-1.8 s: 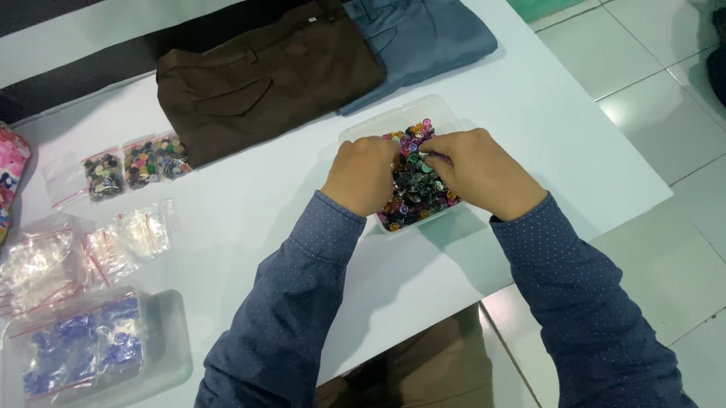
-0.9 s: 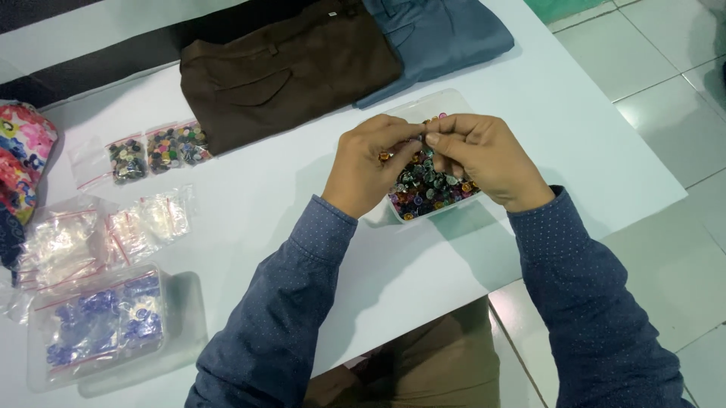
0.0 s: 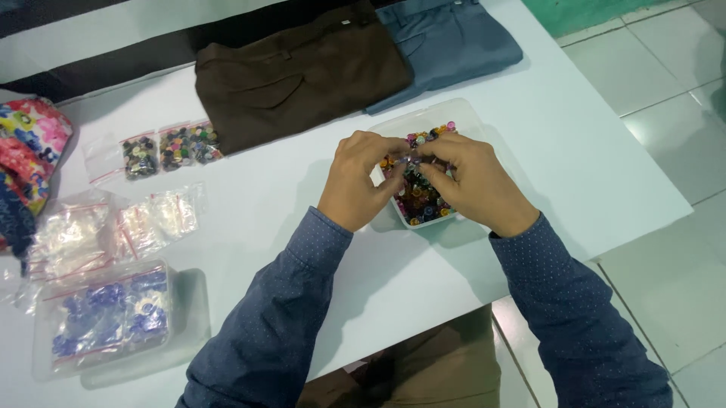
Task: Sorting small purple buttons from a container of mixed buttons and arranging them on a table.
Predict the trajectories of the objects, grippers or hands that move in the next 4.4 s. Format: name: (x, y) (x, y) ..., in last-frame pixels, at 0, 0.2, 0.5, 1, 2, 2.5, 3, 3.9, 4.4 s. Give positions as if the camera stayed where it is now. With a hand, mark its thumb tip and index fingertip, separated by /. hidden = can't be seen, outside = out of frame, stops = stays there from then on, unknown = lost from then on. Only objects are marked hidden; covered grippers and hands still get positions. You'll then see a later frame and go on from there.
small purple button: (406, 160) (379, 171) (302, 200) (284, 209) stops
small purple button: (415, 159) (393, 171) (314, 201) (293, 204) (299, 204) stops
left hand: (399, 167)/(409, 148) (376, 175)/(381, 164) (302, 205)/(302, 198) (278, 218)/(278, 208) (403, 176)/(411, 166) (414, 174)/(419, 166) (429, 180)/(431, 176) (405, 166)/(415, 161) (390, 133)/(404, 124)
right hand: (421, 164)/(413, 153) (396, 170)/(385, 159) (311, 208)/(302, 201) (294, 210)/(288, 201) (455, 215)/(455, 217) (485, 162)/(476, 160) (471, 171)/(462, 166) (455, 173)/(444, 164) (445, 157)/(433, 141)

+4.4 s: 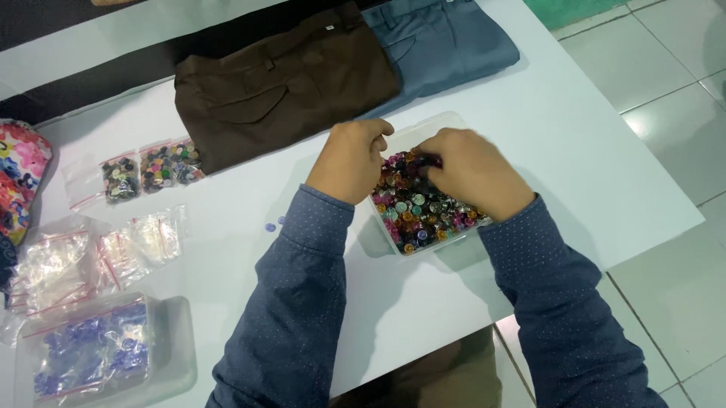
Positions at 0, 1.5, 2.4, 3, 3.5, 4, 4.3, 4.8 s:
left hand: (373, 143)/(388, 132) (398, 157)/(411, 150) (392, 167)/(403, 155) (389, 172)/(399, 162) (387, 164)/(399, 157) (380, 180)/(393, 167) (379, 184)/(393, 178) (380, 181)/(393, 175)
right hand: (433, 168)/(420, 149) (444, 171)/(432, 165) (426, 177)/(423, 159) (449, 178)/(435, 170) (398, 211)/(408, 206) (436, 152)/(432, 143) (437, 195)/(419, 170) (426, 178)/(429, 169)

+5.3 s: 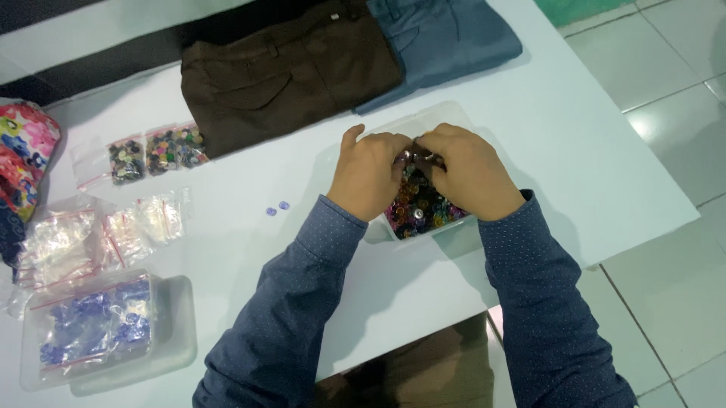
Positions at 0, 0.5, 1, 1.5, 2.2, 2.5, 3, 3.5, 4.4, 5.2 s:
small purple button: hidden (399, 148) (297, 187) (267, 199) stops
small purple button: hidden (431, 144) (339, 191) (272, 196) (273, 195) (279, 196) stops
left hand: (395, 164)/(408, 147) (406, 154)/(409, 139) (299, 189)/(297, 183) (259, 206)/(265, 198) (257, 208)/(257, 193) (257, 207)/(258, 194) (301, 208)/(314, 193) (427, 188)/(427, 184) (392, 168)/(408, 158) (386, 158)/(402, 141)
right hand: (431, 166)/(417, 151) (427, 150)/(418, 136) (330, 200)/(324, 190) (275, 202)/(269, 191) (275, 204)/(270, 193) (283, 201)/(276, 190) (342, 237)/(330, 223) (471, 174)/(472, 184) (461, 162)/(439, 145) (455, 153)/(448, 145)

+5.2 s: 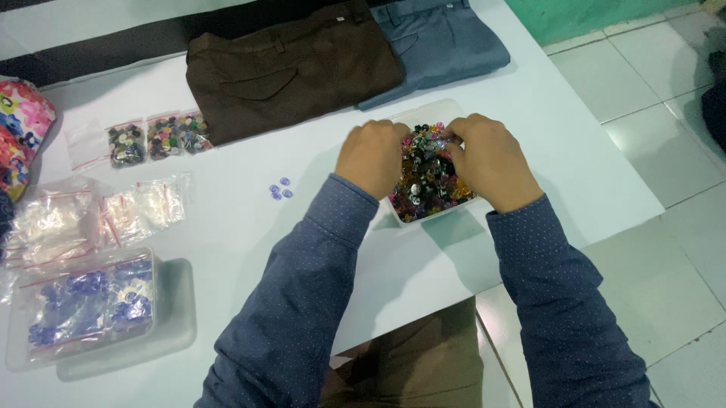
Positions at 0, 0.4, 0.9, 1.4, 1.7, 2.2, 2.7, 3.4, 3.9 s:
left hand: (391, 147)/(406, 133) (416, 131)/(423, 122) (413, 159)/(418, 157) (402, 169)/(411, 170) (383, 153)/(392, 147) (376, 162)/(388, 155) (389, 154)/(404, 145) (396, 169)/(397, 154) (409, 174)/(403, 172)
right hand: (456, 144)/(449, 137) (432, 128)/(423, 128) (460, 158)/(446, 146) (449, 163)/(440, 155) (425, 161)/(421, 145) (442, 144)/(433, 130) (451, 149)/(433, 125) (447, 166)/(433, 158) (450, 176)/(440, 175)

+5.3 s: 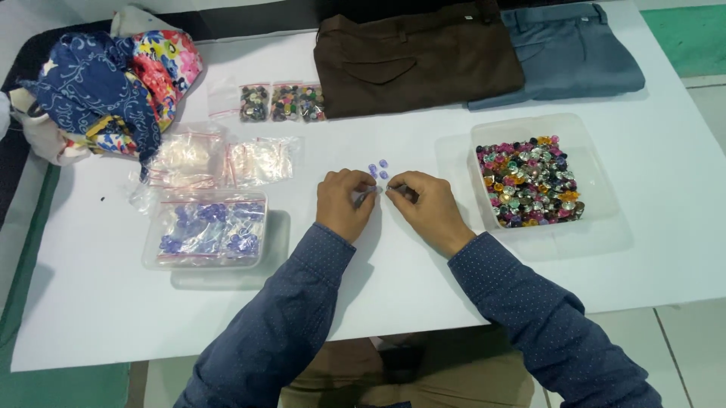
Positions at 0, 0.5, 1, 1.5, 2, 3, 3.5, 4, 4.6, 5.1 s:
left hand: (371, 195)/(373, 185) (370, 194)/(371, 186) (368, 191)/(367, 185) (356, 188)/(362, 175) (361, 189)/(365, 175) (362, 185)/(369, 164) (467, 152)/(495, 141) (474, 137)/(499, 131) (511, 161)/(531, 146) (503, 166)/(513, 171)
right hand: (391, 192)/(387, 187) (386, 187)/(386, 185) (387, 188)/(386, 183) (402, 181)/(394, 166) (407, 182)/(386, 164) (407, 171)/(387, 157) (530, 190)/(535, 167) (516, 178)/(521, 149) (574, 149)/(555, 137) (589, 141)/(577, 135)

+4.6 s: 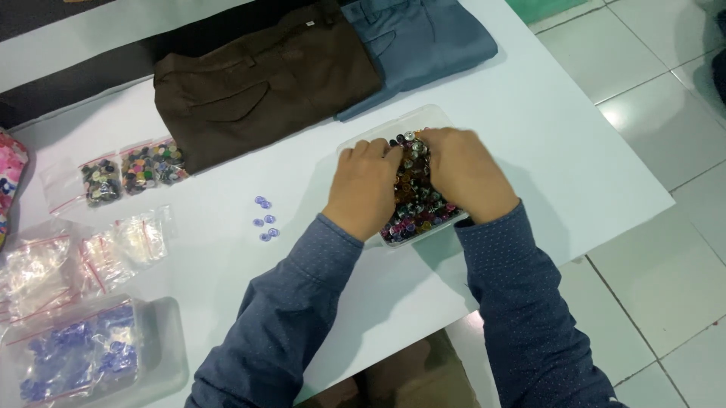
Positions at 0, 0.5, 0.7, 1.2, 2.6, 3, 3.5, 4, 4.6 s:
left hand: (382, 178)/(398, 156) (381, 183)/(393, 183) (374, 170)/(390, 166) (380, 188)/(397, 172) (351, 175)/(370, 168) (358, 178)/(373, 169) (399, 157)/(405, 166) (391, 160)/(398, 154) (372, 179)/(375, 170)
right hand: (437, 148)/(420, 139) (446, 139)/(436, 133) (433, 169)/(423, 170) (430, 164)/(412, 157) (431, 155)/(415, 151) (427, 160)/(410, 150) (459, 116)/(443, 97) (454, 120)/(443, 113) (427, 178)/(407, 171)

